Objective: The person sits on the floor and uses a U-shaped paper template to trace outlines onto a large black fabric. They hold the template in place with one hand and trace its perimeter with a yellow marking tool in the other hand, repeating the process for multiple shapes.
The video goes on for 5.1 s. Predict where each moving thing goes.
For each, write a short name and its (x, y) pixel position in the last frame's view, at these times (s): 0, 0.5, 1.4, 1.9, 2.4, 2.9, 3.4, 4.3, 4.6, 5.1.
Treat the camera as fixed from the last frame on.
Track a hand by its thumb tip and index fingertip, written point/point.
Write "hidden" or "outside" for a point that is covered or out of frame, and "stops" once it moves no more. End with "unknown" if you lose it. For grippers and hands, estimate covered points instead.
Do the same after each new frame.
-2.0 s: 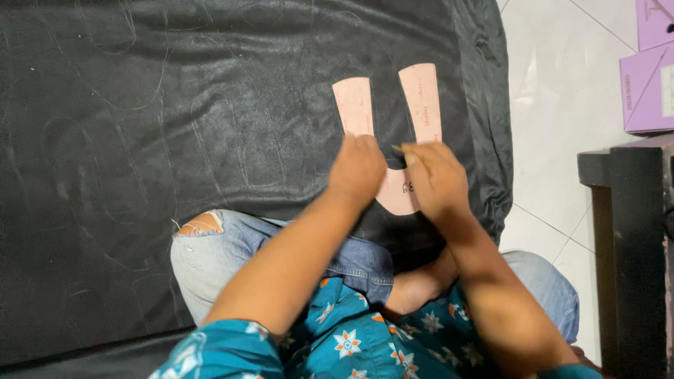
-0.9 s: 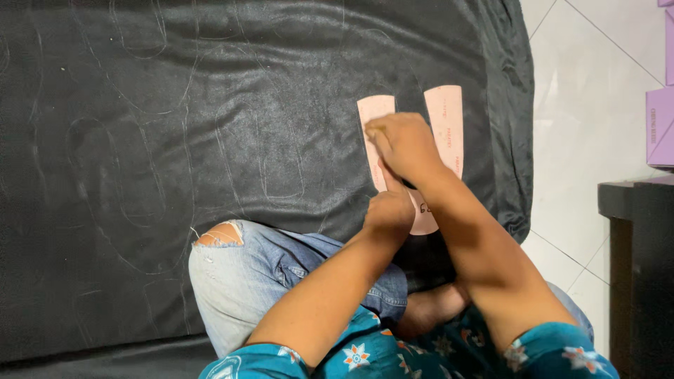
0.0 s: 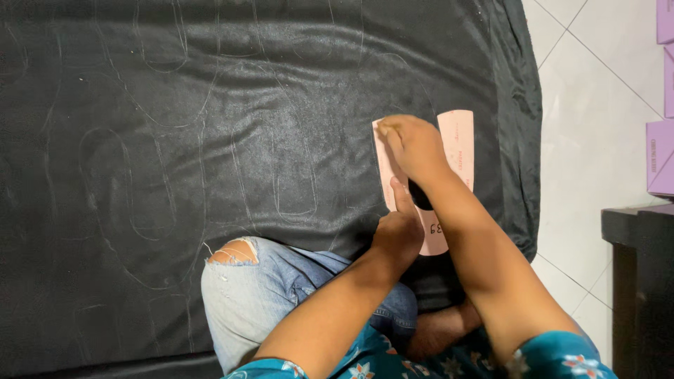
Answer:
pink U-shaped paper template: (427, 189) (427, 190) (427, 189) (371, 202) (334, 195) (320, 199) (325, 190) stops
thin yellow marking tool: (388, 125) (387, 124) (497, 192) (481, 267) (532, 290) (508, 291) (493, 294) (491, 292) stops
left hand: (411, 221)/(387, 186) (411, 224)/(390, 185) (409, 220)/(407, 192) (364, 240)/(364, 228) (340, 268)/(345, 255) (322, 266)/(325, 254) (342, 256)/(311, 229) (376, 298)/(360, 279) stops
right hand: (385, 128)/(381, 127) (384, 119)/(381, 120) (492, 196)/(482, 198) (475, 275)/(466, 263) (526, 301)/(510, 284) (492, 292)/(485, 293) (488, 286)/(484, 279) (470, 287)/(474, 285) stops

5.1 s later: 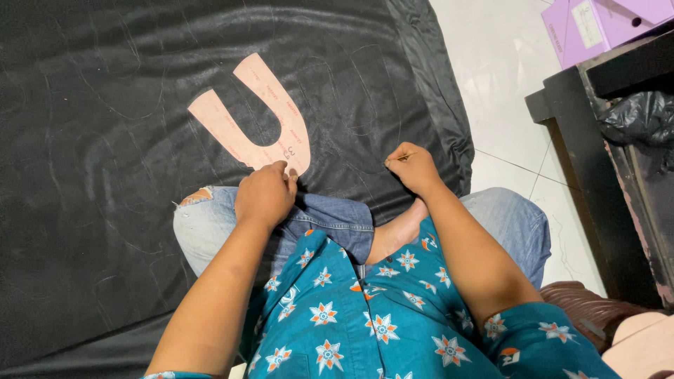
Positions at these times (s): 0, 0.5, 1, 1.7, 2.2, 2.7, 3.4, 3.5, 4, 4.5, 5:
pink U-shaped paper template: (260, 124) (260, 124) (259, 128) (260, 124) (260, 124) (260, 124) (260, 124) (260, 124) (281, 123) (327, 92) (311, 77)
thin yellow marking tool: (399, 159) (399, 159) (388, 147) outside outside outside outside (256, 19) (281, 54) (312, 33) (216, 10)
left hand: (293, 174)/(283, 172) (292, 175)/(282, 170) (229, 122)/(193, 120) (210, 81)/(181, 55) (208, 79)/(179, 55) (207, 81)/(178, 56) (209, 82)/(177, 56) (207, 84)/(176, 58) (180, 89)/(152, 67) (129, 113)/(94, 95) (126, 111)/(92, 94)
right hand: (383, 160)/(387, 159) (382, 161)/(386, 161) (373, 147)/(376, 147) outside (278, 1)/(282, 2) outside outside (255, 17)/(253, 8) (275, 81)/(274, 65) (294, 62)/(311, 14) outside/(203, 18)

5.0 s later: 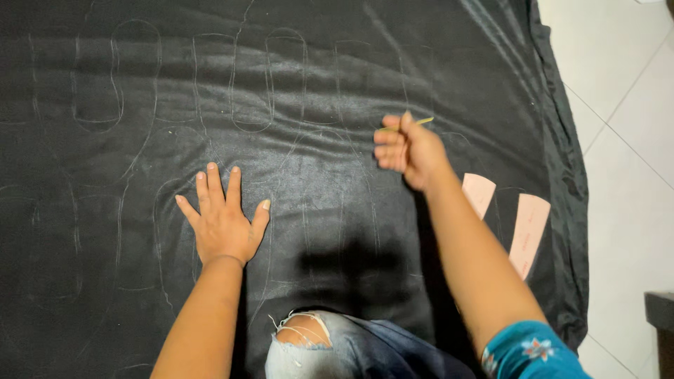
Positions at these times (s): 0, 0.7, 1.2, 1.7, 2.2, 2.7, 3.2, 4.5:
thin yellow marking tool: (409, 124) (434, 3) (419, 177) (415, 175) (419, 174) (418, 176) (396, 158) (428, 311)
left hand: (266, 203)/(232, 168) (263, 195)/(230, 160) (265, 203)/(232, 168) (265, 203)/(231, 168) (266, 202)/(232, 168) (265, 203)/(232, 168) (259, 203)/(226, 168) (291, 249)/(278, 218)
right hand: (409, 113)/(386, 122) outside (409, 178)/(409, 173) (397, 174)/(398, 173) (399, 175)/(401, 176) (400, 177)/(402, 177) (377, 159)/(378, 157) (445, 328)/(427, 308)

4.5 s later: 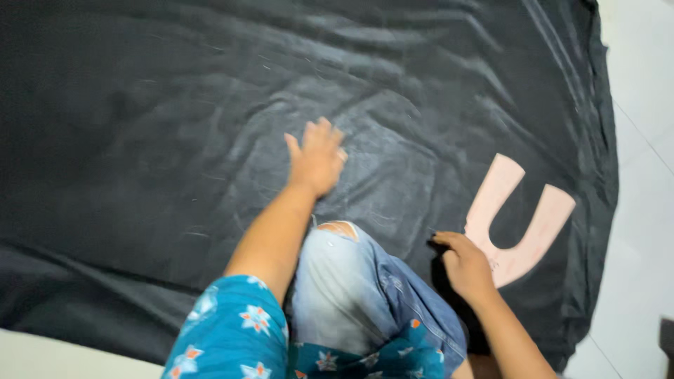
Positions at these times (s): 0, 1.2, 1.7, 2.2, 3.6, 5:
thin yellow marking tool: (439, 236) (264, 216) (279, 212) (274, 216) (245, 212) (373, 177)
left hand: (342, 155)/(338, 131) (210, 211)/(184, 184) (164, 214)/(137, 190) (142, 214)/(108, 192) (152, 208)/(122, 185) (189, 202)/(156, 181)
right hand: (451, 251)/(439, 234) (264, 221)/(262, 206) (274, 210)/(278, 201) (269, 217)/(273, 207) (240, 217)/(248, 207) (353, 213)/(366, 176)

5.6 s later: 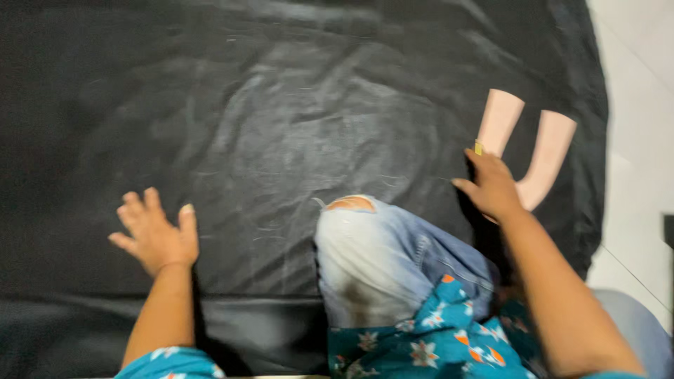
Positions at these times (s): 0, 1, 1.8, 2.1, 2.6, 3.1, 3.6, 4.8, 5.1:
thin yellow marking tool: (478, 149) (474, 146) (578, 162) (551, 166) (574, 164) (597, 162) hidden (467, 157) (465, 156)
left hand: (192, 208)/(148, 188) (190, 204)/(149, 186) (236, 186)/(187, 187) (256, 155)/(206, 182) (253, 143)/(203, 174) (263, 146)/(217, 176) (257, 144)/(207, 174) (224, 156)/(171, 183) (221, 157)/(167, 184)
right hand: (455, 181)/(468, 146) (455, 192)/(466, 149) (553, 190)/(566, 159) (512, 209)/(539, 168) (465, 195)/(486, 158) (561, 188)/(585, 160) (481, 212)/(487, 185) (435, 169)/(442, 149) (431, 168)/(438, 147)

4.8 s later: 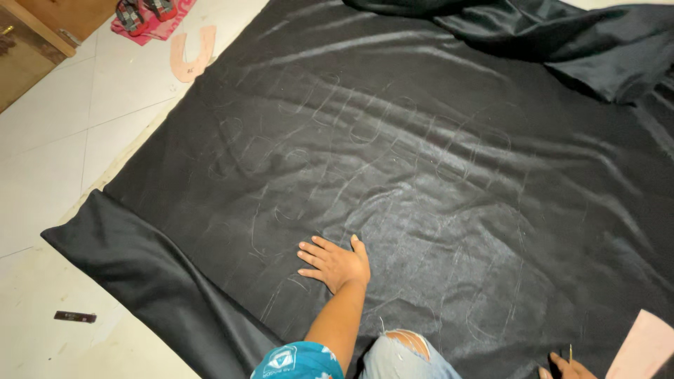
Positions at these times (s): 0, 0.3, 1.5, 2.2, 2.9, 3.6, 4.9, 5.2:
pink U-shaped paper template: (651, 353) (651, 353) (651, 353) (651, 353) (651, 353) outside (605, 168) (605, 168)
thin yellow marking tool: (570, 355) (567, 352) (578, 349) (590, 349) outside outside outside outside
left hand: (353, 237)/(311, 237) (351, 237)/(308, 236) (364, 236)/(322, 235) (371, 235)/(328, 237) (368, 222)/(326, 232) (380, 215)/(338, 225) (417, 189)/(419, 156) (420, 167)/(419, 139)
right hand: (528, 346)/(543, 331) (523, 343)/(539, 327) (551, 367)/(565, 350) (563, 366)/(579, 350) (620, 362)/outside outside (672, 299)/outside (632, 267)/(651, 267)

